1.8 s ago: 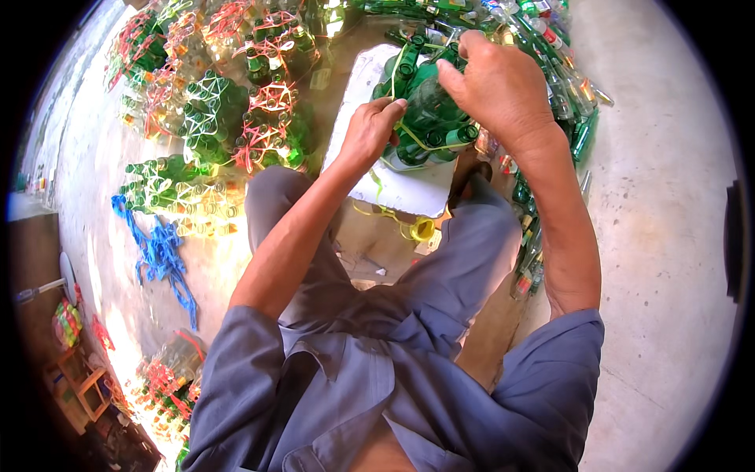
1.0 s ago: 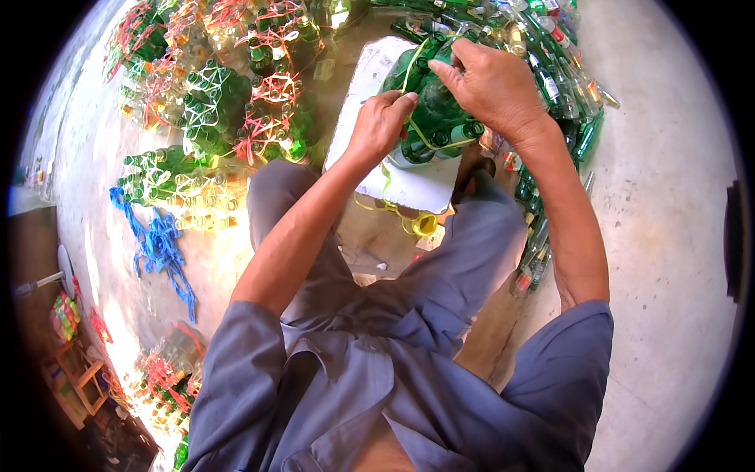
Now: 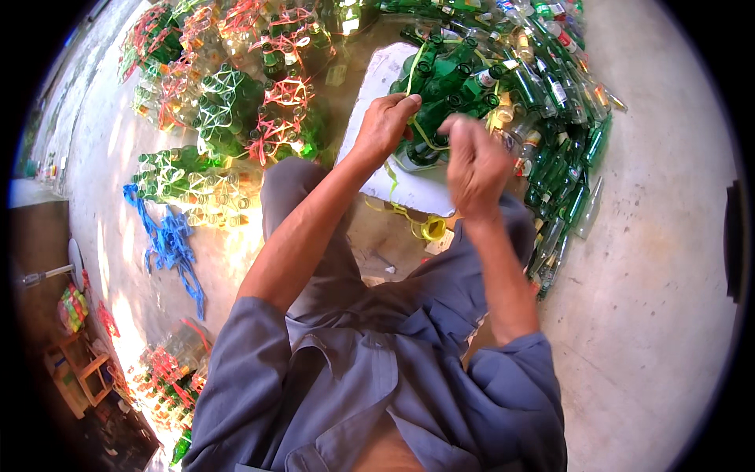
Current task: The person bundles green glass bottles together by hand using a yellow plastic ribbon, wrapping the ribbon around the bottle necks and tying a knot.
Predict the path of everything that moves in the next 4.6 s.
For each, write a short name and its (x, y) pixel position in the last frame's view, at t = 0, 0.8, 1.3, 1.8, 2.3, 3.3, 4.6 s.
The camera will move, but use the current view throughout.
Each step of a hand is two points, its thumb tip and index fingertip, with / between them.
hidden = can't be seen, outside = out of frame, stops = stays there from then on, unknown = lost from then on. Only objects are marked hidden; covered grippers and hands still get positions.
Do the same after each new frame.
yellow plastic ribbon: (419, 130) (415, 135) (412, 136) (414, 138) (419, 146) (431, 138) (438, 138)
left hand: (417, 97)/(418, 111) (407, 97)/(394, 95) (394, 80)/(396, 64) (397, 77)/(399, 61) (404, 78)/(401, 60) (405, 85)/(391, 61) (440, 138)/(461, 112)
right hand: (453, 126)/(451, 128) (401, 159)/(391, 174) (392, 161)/(384, 182) (391, 169)/(380, 186) (425, 166)/(431, 180) (442, 145)/(433, 152) (427, 140)/(424, 162)

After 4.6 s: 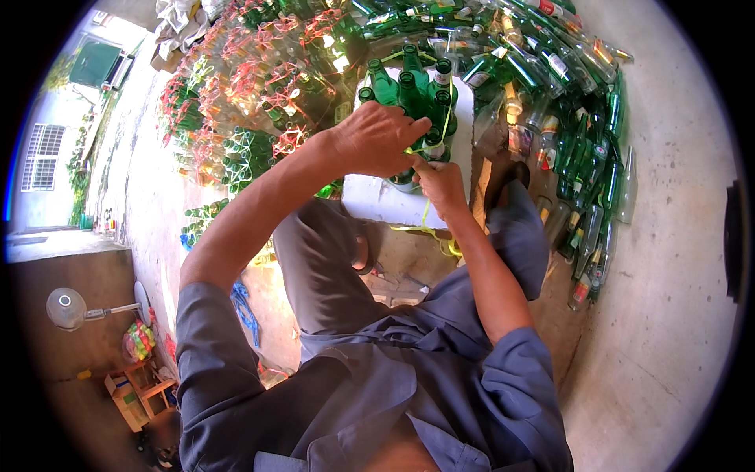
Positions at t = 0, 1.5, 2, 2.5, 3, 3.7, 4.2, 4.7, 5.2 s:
yellow plastic ribbon: (415, 155) (412, 154) (414, 153) (421, 156) (424, 160) (427, 166) (445, 159) (448, 128) (442, 124)
left hand: (406, 155)/(422, 123) (394, 100)/(404, 102) (391, 109)/(410, 93) (411, 152)/(411, 102) (409, 146)/(413, 107) (410, 143)/(415, 108) (412, 139)/(419, 109) (412, 140)/(415, 111) (418, 127)/(434, 106)
right hand: (410, 159)/(417, 180) (416, 162)/(413, 175) (426, 168)/(419, 177) (431, 165)/(429, 179) (432, 172)/(440, 188) (430, 182)/(439, 194) (451, 168)/(460, 176) (454, 120)/(457, 124) (444, 126)/(450, 139)

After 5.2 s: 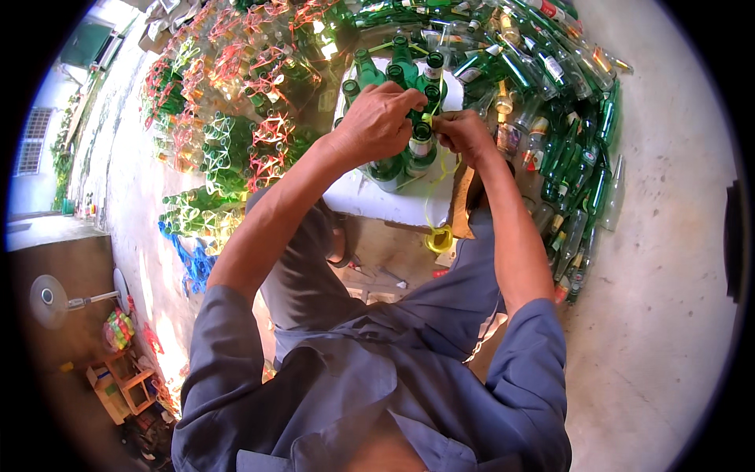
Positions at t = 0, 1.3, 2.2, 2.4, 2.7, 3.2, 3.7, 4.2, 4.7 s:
yellow plastic ribbon: (428, 119) (415, 116) (415, 117) (418, 116) (421, 116) (446, 113) (447, 115) stops
left hand: (403, 121)/(422, 100) (373, 106)/(377, 101) (372, 104)/(386, 101) (371, 111)/(388, 102) (370, 107)/(386, 104) (421, 148)/(447, 122) (422, 146)/(431, 126) (415, 147)/(429, 124) (410, 142)/(432, 127)
right hand: (431, 121)/(436, 135) (422, 120)/(421, 126) (433, 112)/(445, 121) (436, 111)/(446, 120) (441, 112)/(449, 116) (445, 112)/(451, 117) (460, 113)/(467, 121) (462, 111)/(471, 121) (469, 113)/(480, 122)

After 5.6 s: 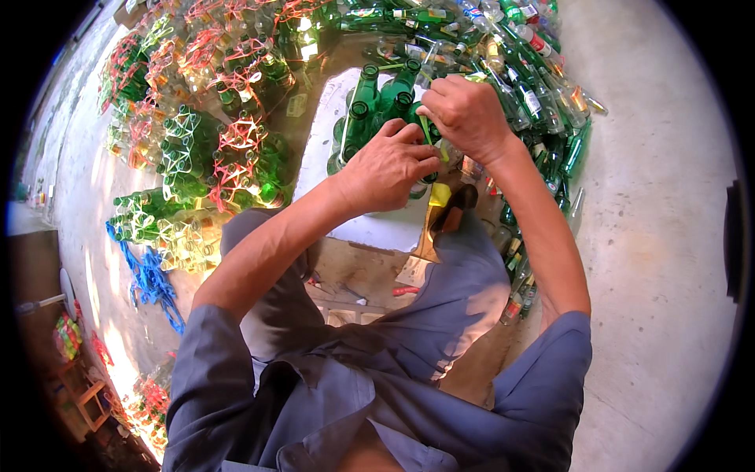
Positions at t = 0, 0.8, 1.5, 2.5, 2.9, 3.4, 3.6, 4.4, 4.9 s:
yellow plastic ribbon: (427, 130) (441, 135) (424, 124) (450, 139) (449, 138) (452, 135) (451, 135) (455, 135) (456, 131)
left hand: (411, 174)/(431, 167) (416, 178)/(437, 153) (405, 123)/(426, 111) (409, 119)/(421, 113) stops
right hand: (428, 108)/(437, 109) (438, 124)/(431, 127) (424, 121)/(426, 134) (465, 148)/(460, 148) (464, 143)/(457, 143) (465, 139)/(460, 145) (468, 140)/(462, 145) (468, 139)/(463, 143) (475, 137)/(469, 137)

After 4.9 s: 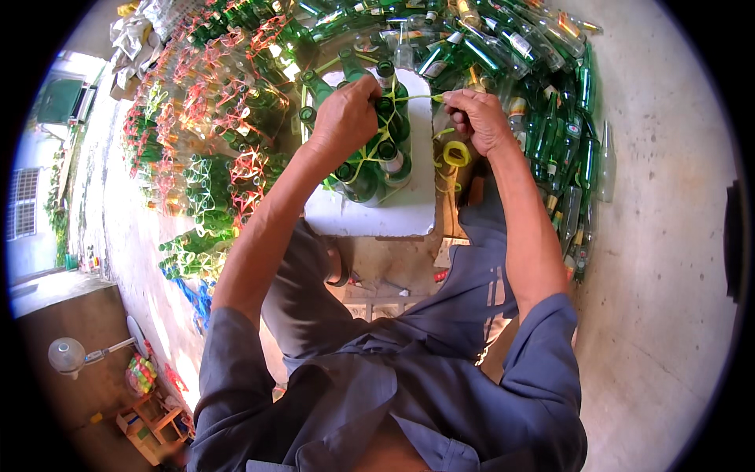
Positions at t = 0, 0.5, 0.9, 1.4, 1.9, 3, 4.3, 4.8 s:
yellow plastic ribbon: (425, 98) (423, 100) (418, 104) (439, 89) (438, 115) (398, 135) (403, 132) (409, 136)
left hand: (365, 101)/(374, 94) (364, 102)/(374, 94) (365, 100)/(375, 90) (410, 114)/(418, 98) (437, 137)/(425, 127) (390, 153)/(387, 140) (396, 142)/(387, 133) (398, 138)/(403, 133)
right hand: (449, 97)/(444, 99) (449, 99)/(445, 104) (443, 106)/(442, 113) (476, 92)/(473, 100) (457, 122)/(450, 123) (407, 151)/(408, 144) (411, 144)/(405, 147) (413, 140)/(408, 146)

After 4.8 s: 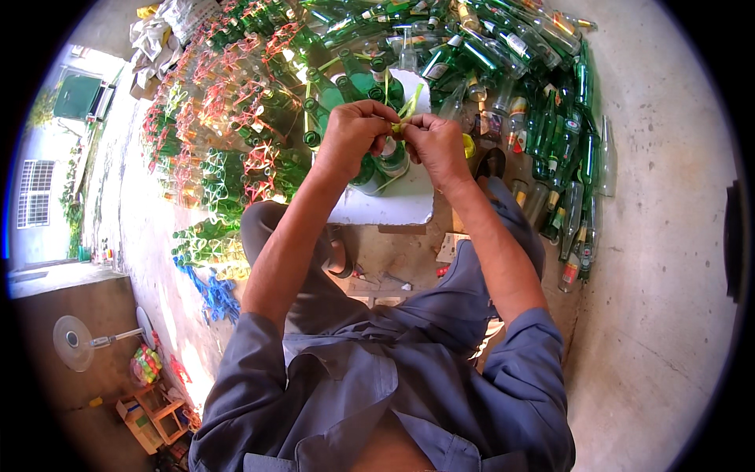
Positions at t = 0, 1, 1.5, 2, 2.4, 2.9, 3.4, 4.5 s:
yellow plastic ribbon: (399, 123) (399, 122) (401, 116) (404, 116) (399, 112) (416, 107) (425, 115) (418, 110)
left hand: (388, 123)/(393, 120) (389, 112)/(388, 106) (395, 110)/(400, 106) (387, 104)/(394, 101) (383, 98)/(386, 93) (397, 110)/(385, 112) (379, 95)/(380, 107) (384, 89)/(391, 97)
right hand: (403, 126)/(399, 133) (404, 124)/(405, 134) (405, 118)/(406, 126) (411, 113)/(411, 118) (416, 122)/(417, 132) (443, 106)/(443, 108) (460, 115)/(462, 120) (454, 107)/(442, 92)

